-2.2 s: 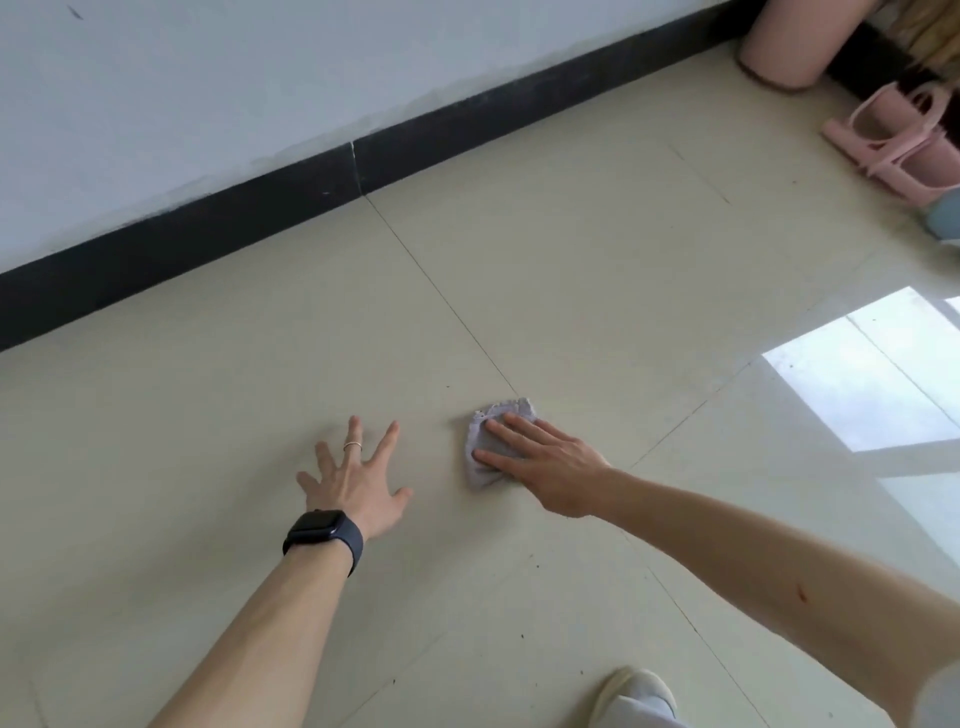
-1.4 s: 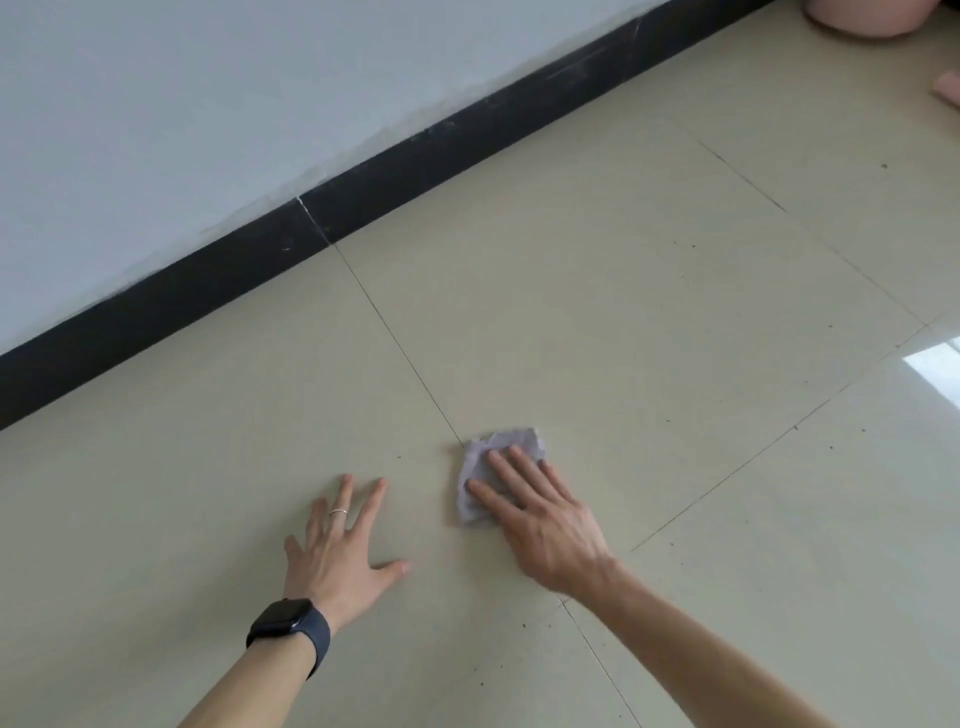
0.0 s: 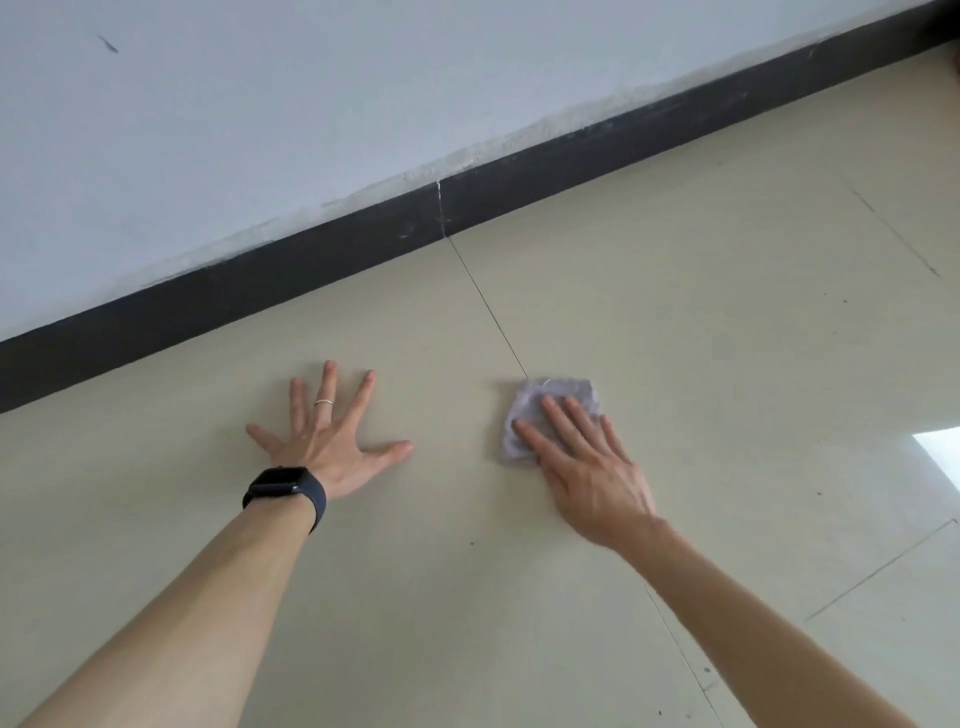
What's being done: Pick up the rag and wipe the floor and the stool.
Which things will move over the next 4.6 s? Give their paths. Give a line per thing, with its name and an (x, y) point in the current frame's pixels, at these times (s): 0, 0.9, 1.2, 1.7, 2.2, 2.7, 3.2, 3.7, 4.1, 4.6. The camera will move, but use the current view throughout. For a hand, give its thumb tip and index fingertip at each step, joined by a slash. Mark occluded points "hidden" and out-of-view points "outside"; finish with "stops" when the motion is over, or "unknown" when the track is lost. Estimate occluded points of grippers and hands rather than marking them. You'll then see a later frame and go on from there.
small gray rag: (550, 419) (534, 284) (452, 297) (370, 296) (543, 313) (665, 434) (601, 478) (551, 560) (860, 461) (719, 267)
left hand: (412, 441)/(369, 371) (405, 441)/(363, 375) (406, 440)/(363, 374) (407, 439)/(362, 373) (407, 436)/(361, 374) (411, 435)/(365, 373) (411, 438)/(369, 376) (524, 493)/(547, 433) (629, 465)/(593, 386) (631, 463)/(591, 384)
right hand: (550, 458)/(527, 419) (523, 317)/(511, 282) (463, 331)/(433, 293) (386, 333)/(344, 294) (534, 353)/(519, 308) (649, 481)/(636, 417) (598, 530)/(577, 464) (536, 639)/(515, 562) (838, 495)/(842, 435) (708, 307)/(694, 259)

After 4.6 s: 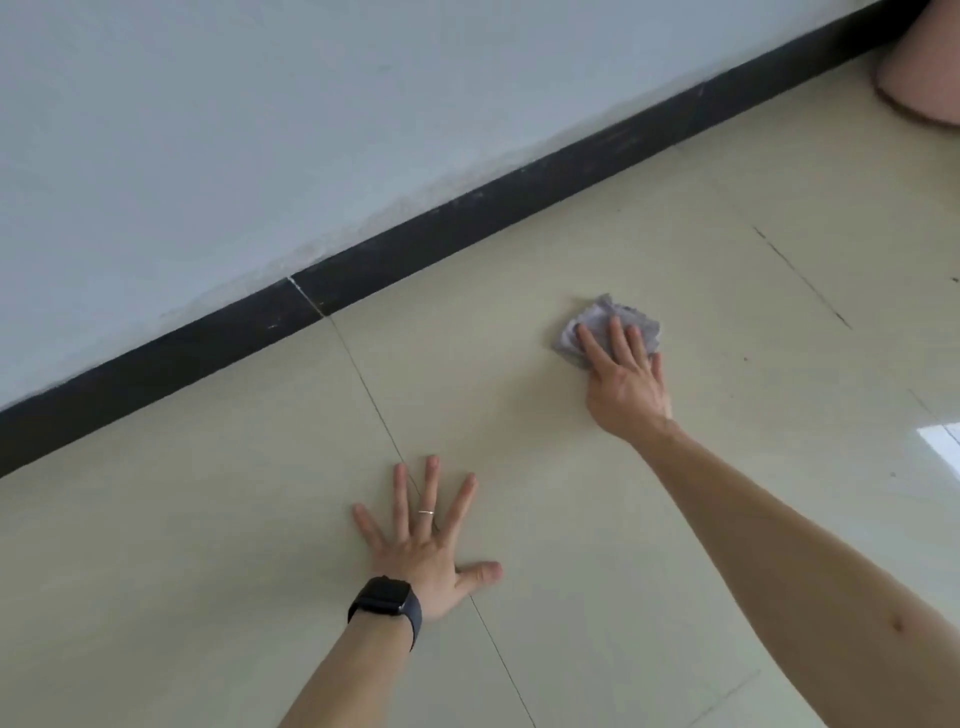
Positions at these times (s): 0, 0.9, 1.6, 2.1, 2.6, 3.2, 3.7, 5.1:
small gray rag: (607, 333) (381, 335) (624, 693) hidden hidden hidden hidden hidden
left hand: (503, 565)/(468, 476) (503, 559)/(468, 471) (477, 727)/(473, 636) unknown
right hand: (599, 376)/(583, 324) (408, 376)/(352, 350) outside/(607, 706) unknown

